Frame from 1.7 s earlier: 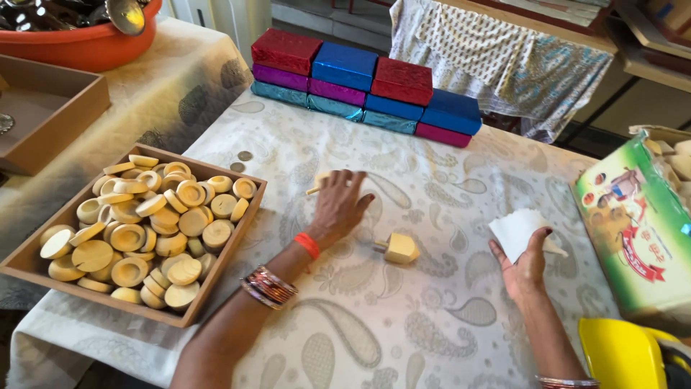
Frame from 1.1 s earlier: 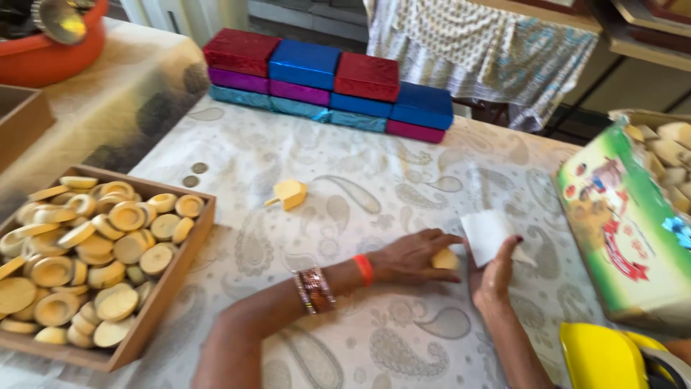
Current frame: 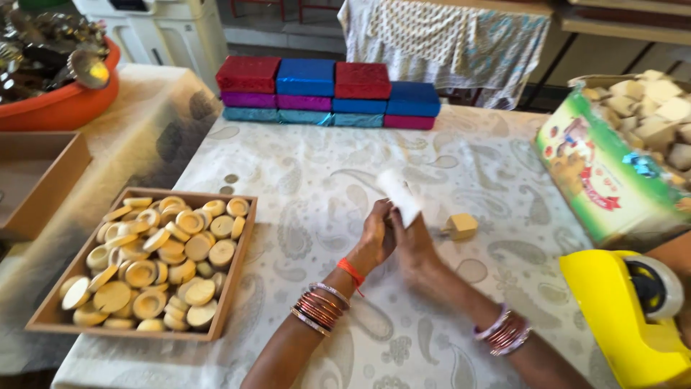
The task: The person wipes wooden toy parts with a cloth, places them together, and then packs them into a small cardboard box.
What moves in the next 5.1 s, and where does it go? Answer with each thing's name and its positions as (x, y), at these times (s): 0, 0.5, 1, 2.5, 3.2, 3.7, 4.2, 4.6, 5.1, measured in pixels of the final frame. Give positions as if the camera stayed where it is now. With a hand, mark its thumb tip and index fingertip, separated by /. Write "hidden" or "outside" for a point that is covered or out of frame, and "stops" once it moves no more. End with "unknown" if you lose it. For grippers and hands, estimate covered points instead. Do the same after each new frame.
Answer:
white cloth: (401, 197) (421, 208) (422, 211) (429, 213) (416, 226) (408, 232) (411, 224) (422, 217) (413, 220)
wooden spinning top: (390, 205) (395, 191) (398, 201) (411, 232) (397, 214) (389, 212) (389, 211) (406, 227) (404, 237)
left hand: (387, 202)/(396, 203) (396, 200)/(398, 187) (396, 209)/(395, 193) (408, 232)/(409, 222) (396, 220)/(388, 203) (389, 217)/(382, 200) (390, 216)/(384, 202) (403, 229)/(409, 217) (410, 243)/(399, 232)
right hand: (399, 203)/(401, 190) (410, 223)/(403, 211) (412, 229)/(406, 216) (441, 221)/(411, 217) (424, 232)/(399, 219) (413, 234)/(396, 225) (414, 239)/(398, 230) (437, 224)/(407, 221) (437, 224)/(403, 221)

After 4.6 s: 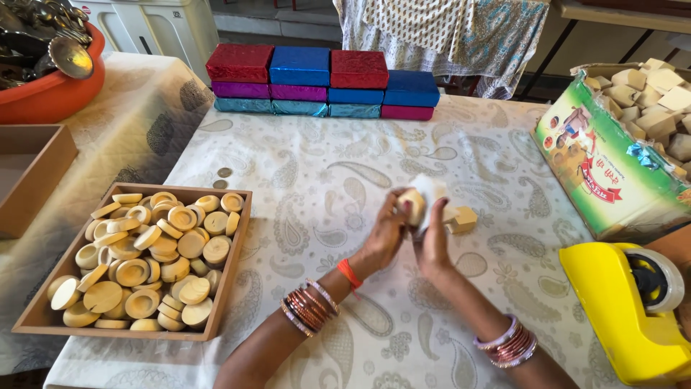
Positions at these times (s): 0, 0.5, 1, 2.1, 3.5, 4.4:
white cloth: (429, 194) (420, 197) (429, 200) (406, 216) (394, 238) (422, 212)
wooden spinning top: (411, 205) (410, 216) (422, 232) (385, 207) (374, 209) (406, 231)
left hand: (410, 207)/(415, 194) (417, 220)/(405, 210) (423, 229)/(424, 226) (386, 212)/(381, 198) (377, 209)/(371, 201) (407, 238)/(411, 220)
right hand: (445, 202)/(413, 199) (444, 202)/(408, 199) (458, 195)/(421, 197) (403, 225)/(391, 215) (404, 225)/(378, 218) (439, 214)/(404, 214)

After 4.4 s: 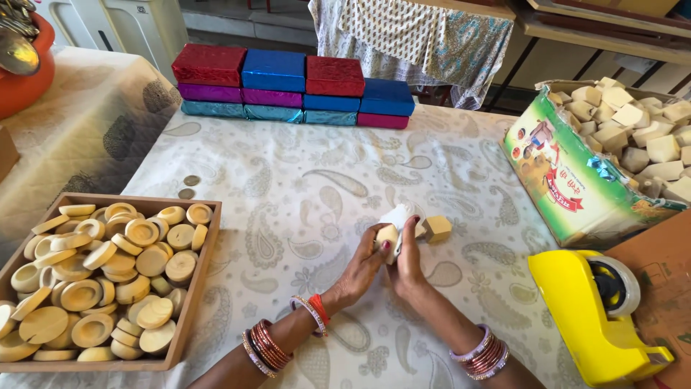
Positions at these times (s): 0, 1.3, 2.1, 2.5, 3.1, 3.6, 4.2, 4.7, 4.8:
white cloth: (401, 219) (400, 223) (382, 224) (386, 226) (409, 226) (404, 227) (383, 229) (379, 226) (401, 211)
wooden spinning top: (387, 239) (367, 229) (374, 253) (377, 254) (384, 230) (381, 222) (364, 217) (365, 218) (383, 227)
left hand: (387, 246)/(391, 227) (369, 220)/(368, 218) (366, 223)/(389, 224) (381, 229)/(385, 225) (394, 239)/(364, 209) (389, 230)/(375, 212) (369, 224)/(362, 211) (368, 224)/(368, 214) (382, 237)/(385, 225)
right hand: (417, 222)/(383, 222) (429, 198)/(404, 189) (382, 222)/(382, 195) (379, 229)/(395, 196) (406, 239)/(390, 235) (404, 230)/(389, 226) (387, 234)/(377, 225) (377, 242)/(379, 219) (400, 224)/(389, 215)

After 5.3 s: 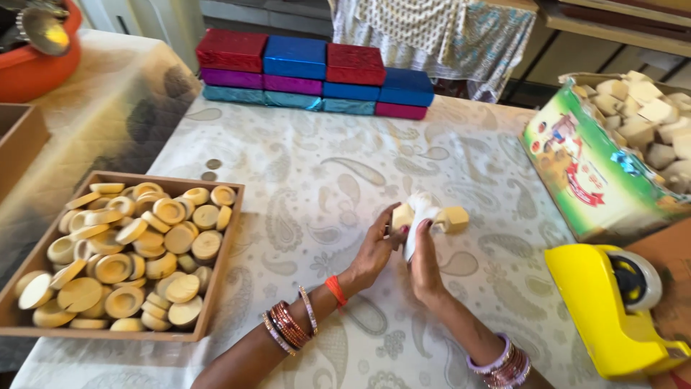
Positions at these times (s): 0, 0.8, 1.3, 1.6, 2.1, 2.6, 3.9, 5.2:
white cloth: (420, 216) (423, 208) (413, 214) (418, 233) (446, 209) (391, 227) (494, 213) (400, 200)
wooden spinning top: (403, 217) (405, 226) (400, 228) (411, 226) (381, 214) hidden (437, 225) (437, 225)
left hand: (405, 230)/(403, 206) (400, 223)/(407, 220) (399, 228)/(392, 204) (409, 233)/(410, 206) (378, 201)/(377, 205) (385, 209)/(395, 224) (398, 228)/(401, 194) (149, 300)/(137, 277)
right hand: (430, 223)/(410, 213) (429, 224)/(413, 215) (420, 218)/(401, 214) (446, 212)/(411, 205) (473, 218)/(449, 190) (393, 241)/(393, 221) (521, 203)/(499, 197) (403, 211)/(405, 197)

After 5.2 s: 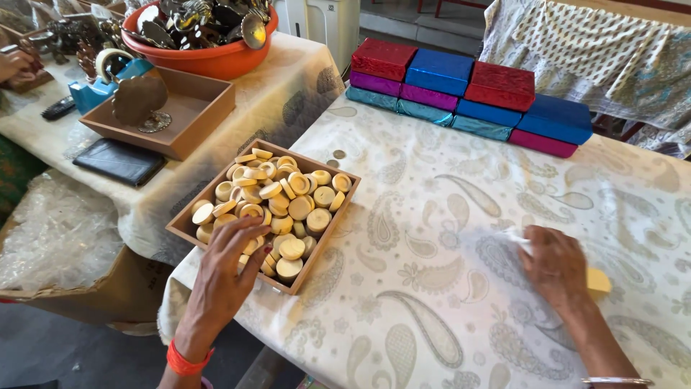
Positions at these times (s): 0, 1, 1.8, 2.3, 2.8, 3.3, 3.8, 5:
white cloth: (517, 238) (483, 263) (482, 264) (492, 262) (536, 261) (547, 260) (550, 263) (529, 251)
round wooden disc: hidden hidden (342, 195) (369, 194) (468, 249) (486, 252) (518, 255) (515, 235)
left hand: (269, 248)/(266, 226) (332, 215)/(344, 188) (331, 212)/(344, 200) (365, 207)/(370, 180) (469, 257)/(472, 246) (488, 240)/(489, 242) (519, 265)/(533, 243) (517, 247)/(531, 230)
right hand: (517, 251)/(524, 237) (480, 262)/(485, 260) (481, 260)/(484, 259) (491, 254)/(495, 252) (581, 248)/(551, 228) (611, 251)/(556, 233) (604, 252)/(549, 237) (530, 263)/(532, 238)

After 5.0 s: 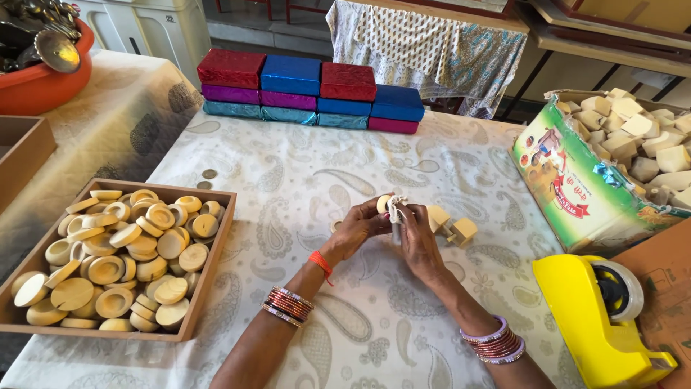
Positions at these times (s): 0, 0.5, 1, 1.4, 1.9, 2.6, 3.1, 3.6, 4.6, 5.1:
white cloth: (397, 214) (393, 228) (390, 224) (398, 230) (397, 239) (395, 235) (390, 233) (419, 224) (410, 205) (418, 206)
round wooden disc: (384, 204) (387, 207) (386, 211) (385, 209) (386, 212) (383, 216) (380, 220) (382, 205) (397, 208) (394, 214)
left hand: (387, 213)/(395, 197) (383, 212)/(391, 197) (381, 210)/(386, 207) (382, 219)/(390, 199) (384, 220)/(389, 206) (381, 205)/(385, 219) (380, 206)/(382, 222) (376, 205)/(387, 194) (395, 214)/(395, 200) (395, 218)/(391, 208)
right hand: (401, 224)/(397, 202) (398, 226)/(390, 215) (403, 233)/(389, 221) (403, 227)/(392, 219) (397, 236)/(392, 226) (399, 237)/(389, 216) (398, 236)/(388, 232) (432, 217)/(419, 212) (403, 225)/(403, 206) (419, 221)/(410, 215)

